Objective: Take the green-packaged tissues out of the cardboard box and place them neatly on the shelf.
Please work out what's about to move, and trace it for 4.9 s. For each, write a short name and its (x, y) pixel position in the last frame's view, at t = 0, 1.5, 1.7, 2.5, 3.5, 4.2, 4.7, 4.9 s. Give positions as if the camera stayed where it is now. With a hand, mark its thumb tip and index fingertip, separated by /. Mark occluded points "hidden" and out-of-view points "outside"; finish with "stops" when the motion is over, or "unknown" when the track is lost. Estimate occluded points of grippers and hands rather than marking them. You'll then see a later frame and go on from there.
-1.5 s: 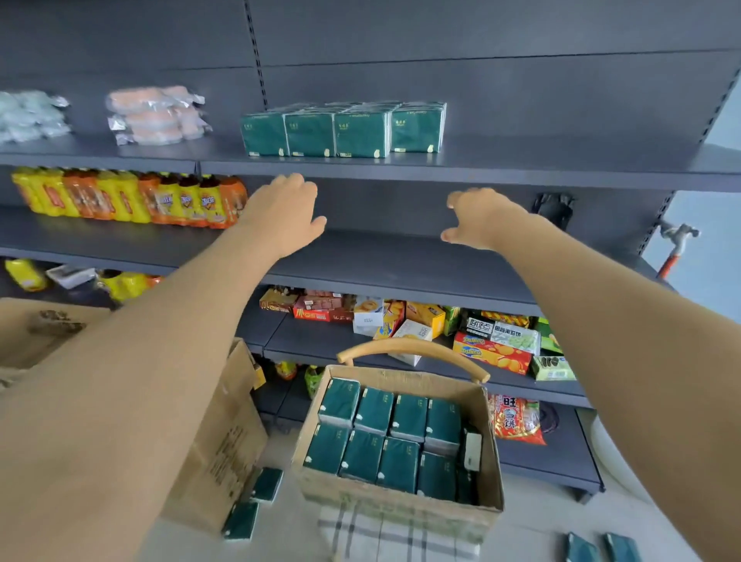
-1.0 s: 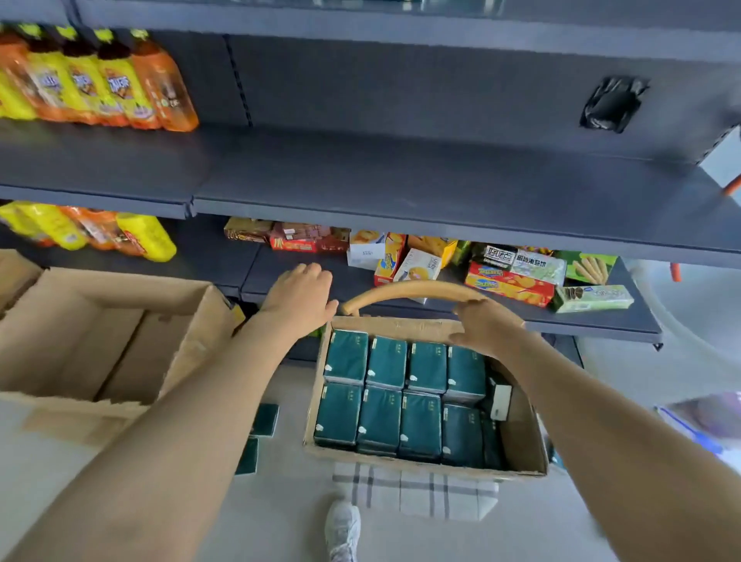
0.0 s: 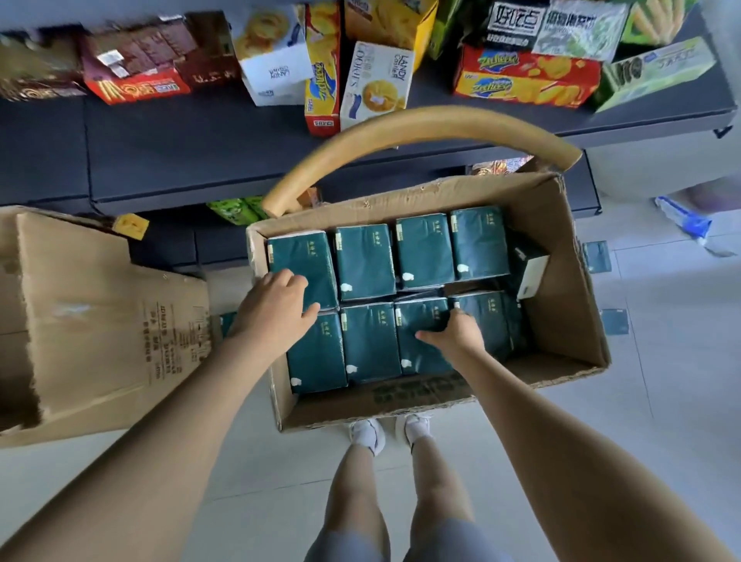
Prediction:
green tissue pack: (423, 336) (452, 307) (503, 287) hidden hidden hidden hidden hidden
green tissue pack: (303, 269) (333, 263) (346, 238) hidden hidden hidden hidden hidden
left hand: (320, 296)/(305, 275) (355, 260)/(334, 235) (375, 222)/(346, 192) unknown
right hand: (415, 332)/(446, 324) (458, 289)/(463, 298) (495, 265)/(504, 272) unknown

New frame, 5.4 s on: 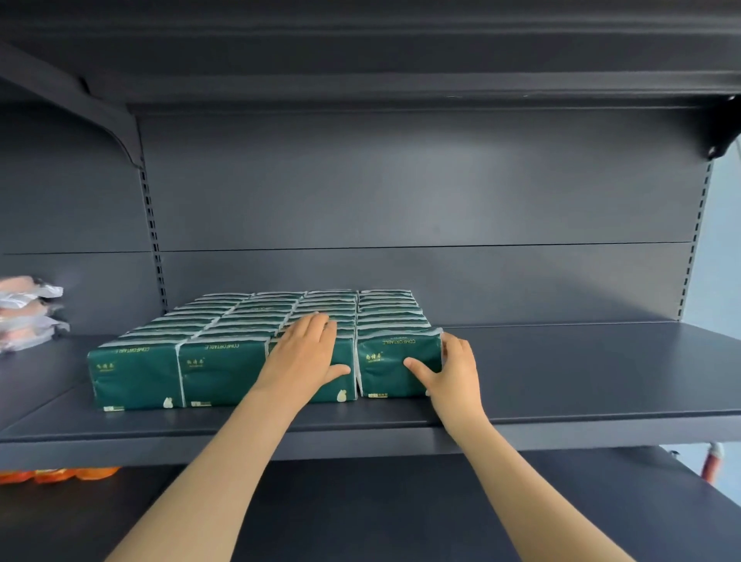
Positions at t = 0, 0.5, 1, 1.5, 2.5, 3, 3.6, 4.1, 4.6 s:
left hand: (343, 379)/(323, 330) (356, 364)/(340, 322) (333, 332)/(311, 301) (310, 438)/(218, 339) outside outside outside outside outside
right hand: (404, 358)/(423, 335) (401, 361)/(423, 349) (452, 357)/(476, 343) (624, 364)/(608, 305) outside outside outside outside outside

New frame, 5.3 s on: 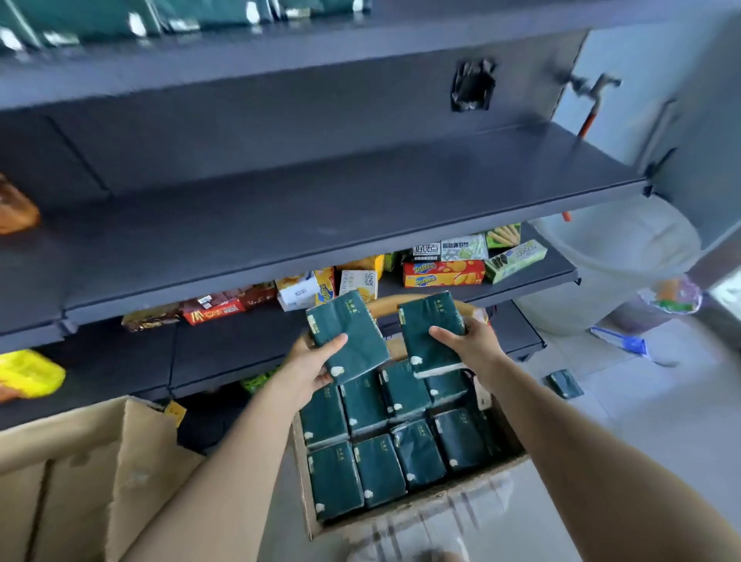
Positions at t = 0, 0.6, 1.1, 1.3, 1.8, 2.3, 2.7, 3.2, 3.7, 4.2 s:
green tissue pack: (434, 333) (558, 169) outside outside outside outside outside outside outside hidden
green tissue pack: (346, 336) (389, 172) outside outside outside outside outside outside outside outside
left hand: (348, 337)/(337, 329) (401, 184)/(368, 165) outside outside outside outside outside outside outside outside
right hand: (428, 330)/(437, 331) (534, 162)/(547, 142) outside outside outside outside outside outside outside outside

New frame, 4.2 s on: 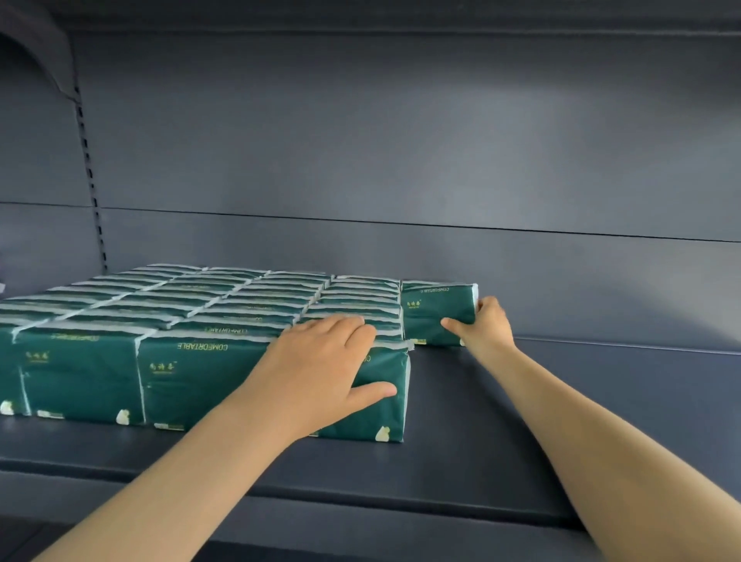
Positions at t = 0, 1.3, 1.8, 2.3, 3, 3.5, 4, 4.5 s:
left hand: (393, 378)/(355, 356) (284, 304)/(249, 251) unknown
right hand: (442, 320)/(469, 313) (566, 348)/(556, 291) unknown

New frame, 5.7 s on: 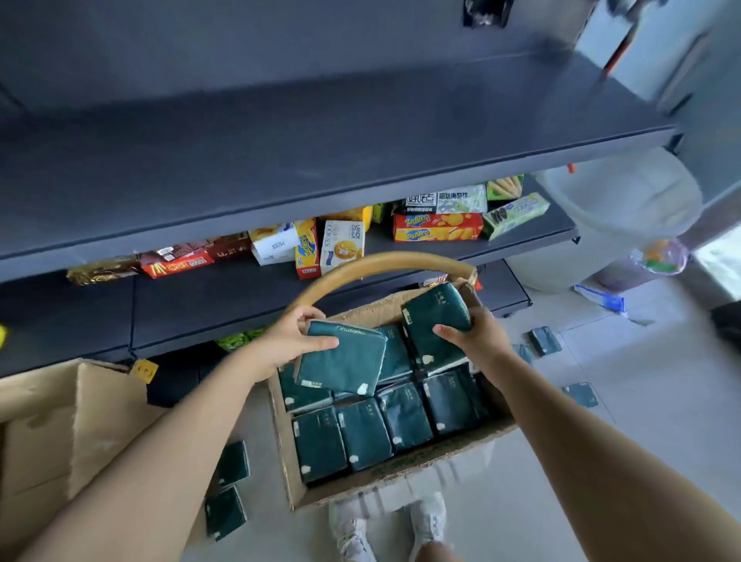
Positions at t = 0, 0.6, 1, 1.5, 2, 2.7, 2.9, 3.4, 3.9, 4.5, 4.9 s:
green tissue pack: (440, 327) (621, 165) outside outside outside outside outside outside outside hidden hidden
green tissue pack: (342, 358) (518, 233) outside outside outside outside outside outside outside outside outside
left hand: (338, 343)/(331, 324) (485, 183)/(465, 164) outside unknown
right hand: (430, 326)/(450, 323) (634, 162)/(645, 150) outside outside outside outside outside outside outside outside outside

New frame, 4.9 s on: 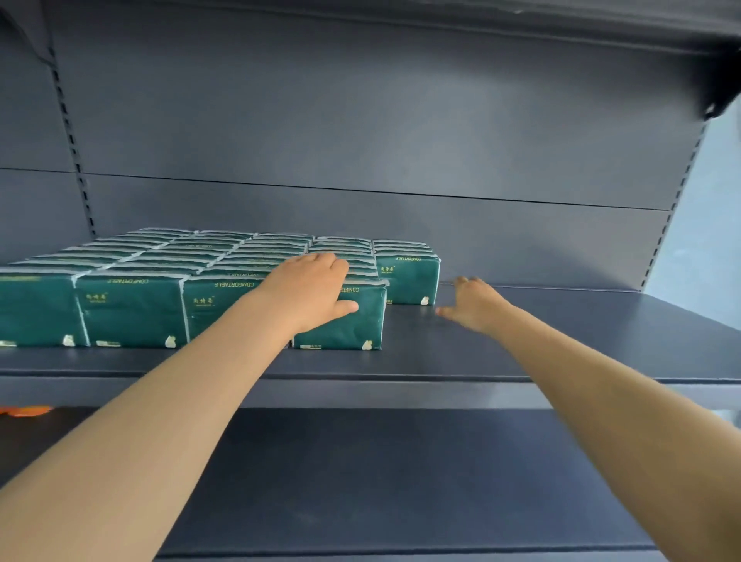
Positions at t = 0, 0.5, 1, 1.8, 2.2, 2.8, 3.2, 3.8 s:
left hand: (362, 296)/(344, 267) (268, 228)/(239, 201) unknown
right hand: (432, 309)/(454, 286) (501, 281)/(502, 233) outside/(683, 557) outside outside outside outside outside

